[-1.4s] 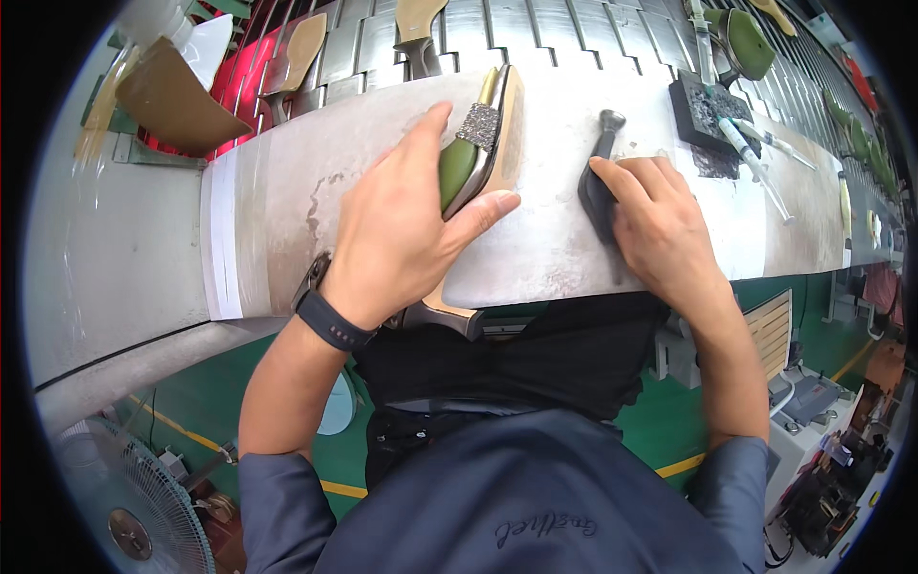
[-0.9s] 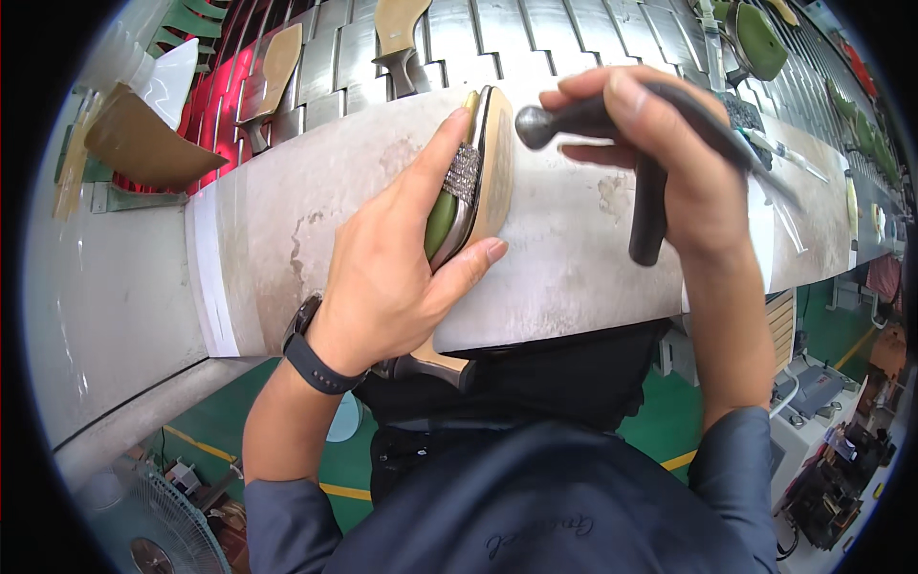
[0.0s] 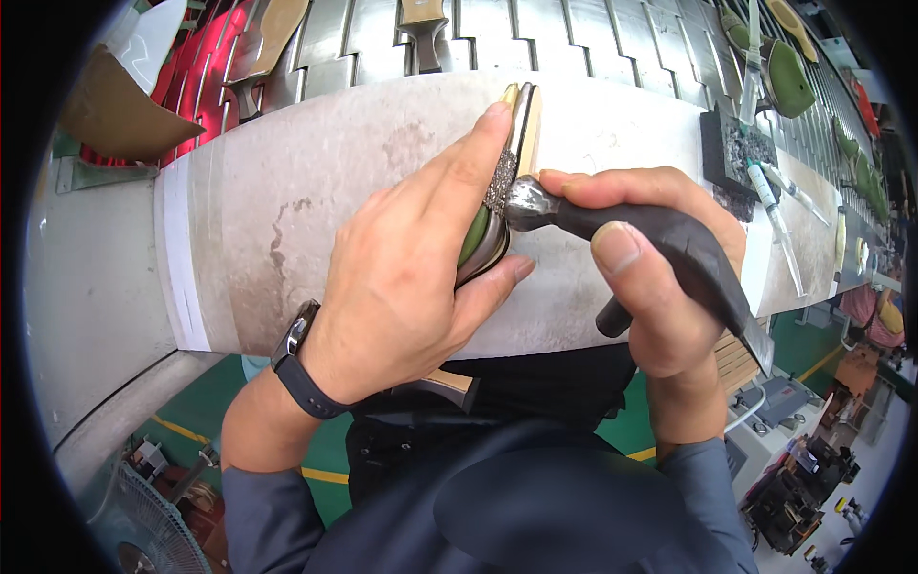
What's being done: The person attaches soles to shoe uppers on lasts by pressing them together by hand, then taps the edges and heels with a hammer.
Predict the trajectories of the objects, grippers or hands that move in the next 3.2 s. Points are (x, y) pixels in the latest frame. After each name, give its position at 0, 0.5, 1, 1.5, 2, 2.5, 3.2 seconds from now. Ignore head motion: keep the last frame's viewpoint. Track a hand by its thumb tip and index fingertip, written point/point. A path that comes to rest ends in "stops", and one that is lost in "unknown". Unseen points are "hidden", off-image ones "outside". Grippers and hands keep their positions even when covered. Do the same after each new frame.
heeled shoe on green last: (483, 237) (473, 247) (446, 254) (445, 256) (462, 241) (366, 173) (522, 347)
black cobbler's hammer: (653, 244) (544, 396) (508, 413) (527, 408) (657, 160) (628, 171) outside
left hand: (505, 256)/(516, 97) (487, 269)/(477, 98) (457, 239)/(452, 169) (450, 234)/(448, 167) (485, 253)/(482, 128) (400, 185)/(313, 22) (619, 344)/(744, 157)
right hand: (608, 239)/(574, 191) (482, 367)/(493, 321) (461, 398)/(461, 350) (467, 394)/(453, 350) (570, 113)/(559, 115) (591, 129)/(575, 134) outside

